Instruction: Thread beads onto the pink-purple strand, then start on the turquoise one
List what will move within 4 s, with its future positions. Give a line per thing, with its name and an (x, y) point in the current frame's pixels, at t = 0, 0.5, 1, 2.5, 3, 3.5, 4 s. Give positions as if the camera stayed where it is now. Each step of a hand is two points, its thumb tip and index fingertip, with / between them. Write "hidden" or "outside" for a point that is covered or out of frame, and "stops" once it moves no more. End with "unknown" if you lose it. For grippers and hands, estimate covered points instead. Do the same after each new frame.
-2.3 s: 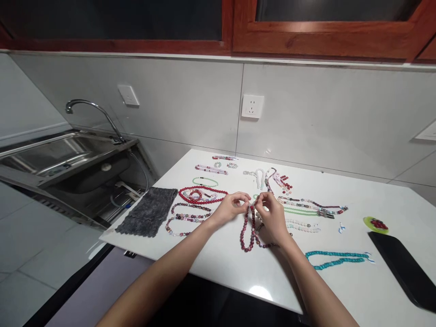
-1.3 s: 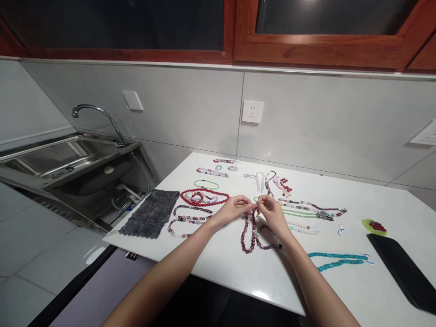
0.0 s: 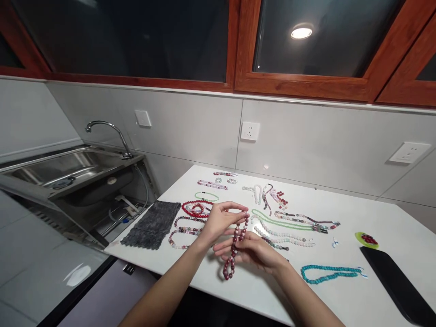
left hand: (247, 214)/(247, 210) (241, 217)/(240, 215) (246, 221)/(243, 218) (247, 216)/(246, 216) (247, 219)/(250, 220) (246, 223)/(248, 228) (246, 223)/(245, 230)
right hand: (235, 245)/(224, 239) (233, 240)/(229, 242) (247, 221)/(244, 223) (250, 216)/(247, 219) (250, 216)/(249, 220) (251, 221)/(245, 220) (250, 220)/(246, 224)

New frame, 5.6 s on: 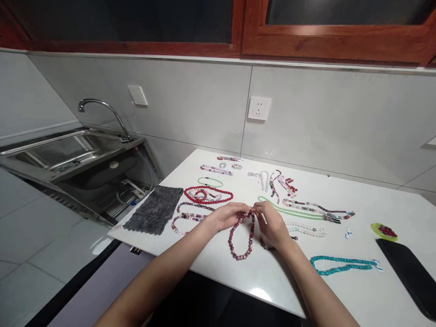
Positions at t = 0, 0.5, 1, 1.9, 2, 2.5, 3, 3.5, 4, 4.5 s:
right hand: (260, 215)/(252, 215) (259, 218)/(252, 217) (257, 219)/(251, 220) (254, 219)/(251, 220) (253, 217)/(252, 212) (251, 211)/(250, 210) (252, 210)/(253, 212) (252, 210)/(252, 208) (255, 207)/(252, 209) (258, 207)/(257, 209)

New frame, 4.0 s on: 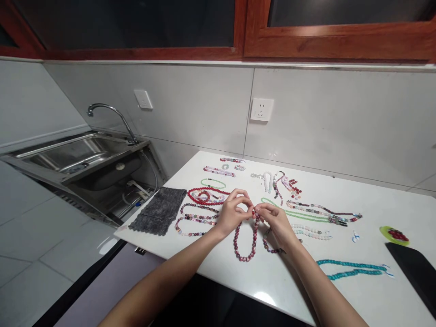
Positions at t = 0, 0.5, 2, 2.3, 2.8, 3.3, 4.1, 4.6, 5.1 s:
left hand: (253, 209)/(254, 208) (255, 209)/(254, 209) (255, 213)/(252, 217) (254, 216)/(252, 217) (257, 225)/(257, 223) (258, 221)/(257, 211) (256, 213)/(255, 214) (251, 217)/(253, 215) (253, 213)/(253, 213)
right hand: (258, 209)/(256, 211) (261, 209)/(260, 211) (261, 210)/(264, 216) stops

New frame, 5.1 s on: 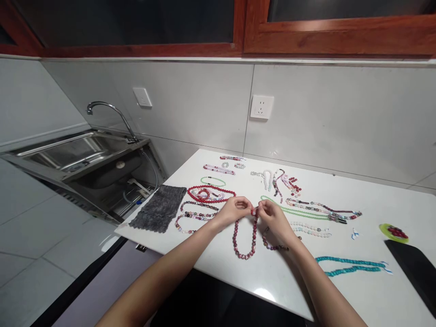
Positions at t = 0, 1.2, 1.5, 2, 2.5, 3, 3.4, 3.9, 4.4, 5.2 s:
left hand: (253, 211)/(253, 210) (257, 220)/(252, 221) (258, 221)/(253, 221) (258, 224)/(254, 223) (256, 226)/(255, 224) (253, 205)/(252, 205) (254, 204)/(253, 205) (255, 206)/(255, 203) (257, 211)/(257, 209) (258, 210)/(256, 208)

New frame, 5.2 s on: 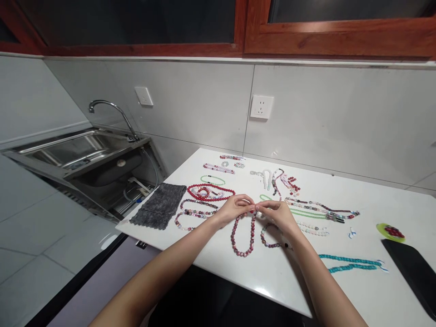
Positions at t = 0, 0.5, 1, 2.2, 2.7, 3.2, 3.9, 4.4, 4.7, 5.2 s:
left hand: (257, 208)/(255, 206) (259, 212)/(257, 209) (257, 209)/(256, 209) (258, 212)/(258, 211) (255, 209)/(256, 210) (253, 208)/(252, 210) (253, 205)/(248, 206) stops
right hand: (259, 206)/(256, 209) (259, 210)/(257, 215) (261, 206)/(258, 211) (260, 215)/(258, 215) (260, 213)/(260, 214) (258, 213)/(258, 214) (254, 207)/(253, 208) (253, 206)/(254, 209) (254, 204)/(254, 205) (257, 204)/(255, 207)

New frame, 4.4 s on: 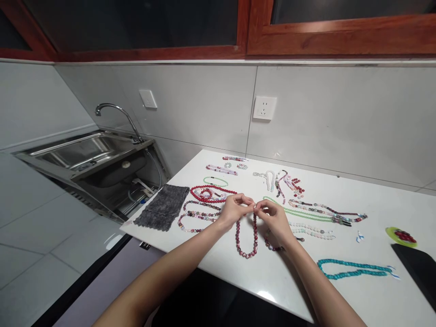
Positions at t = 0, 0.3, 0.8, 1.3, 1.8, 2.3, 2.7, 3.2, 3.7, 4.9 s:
left hand: (256, 206)/(250, 206) (255, 204)/(249, 204) (257, 207)/(251, 206) (258, 209)/(253, 206) (258, 209)/(256, 207) (255, 212)/(255, 210) (252, 214)/(254, 211) (253, 216)/(255, 214) (254, 221)/(254, 219) (258, 221)/(257, 221)

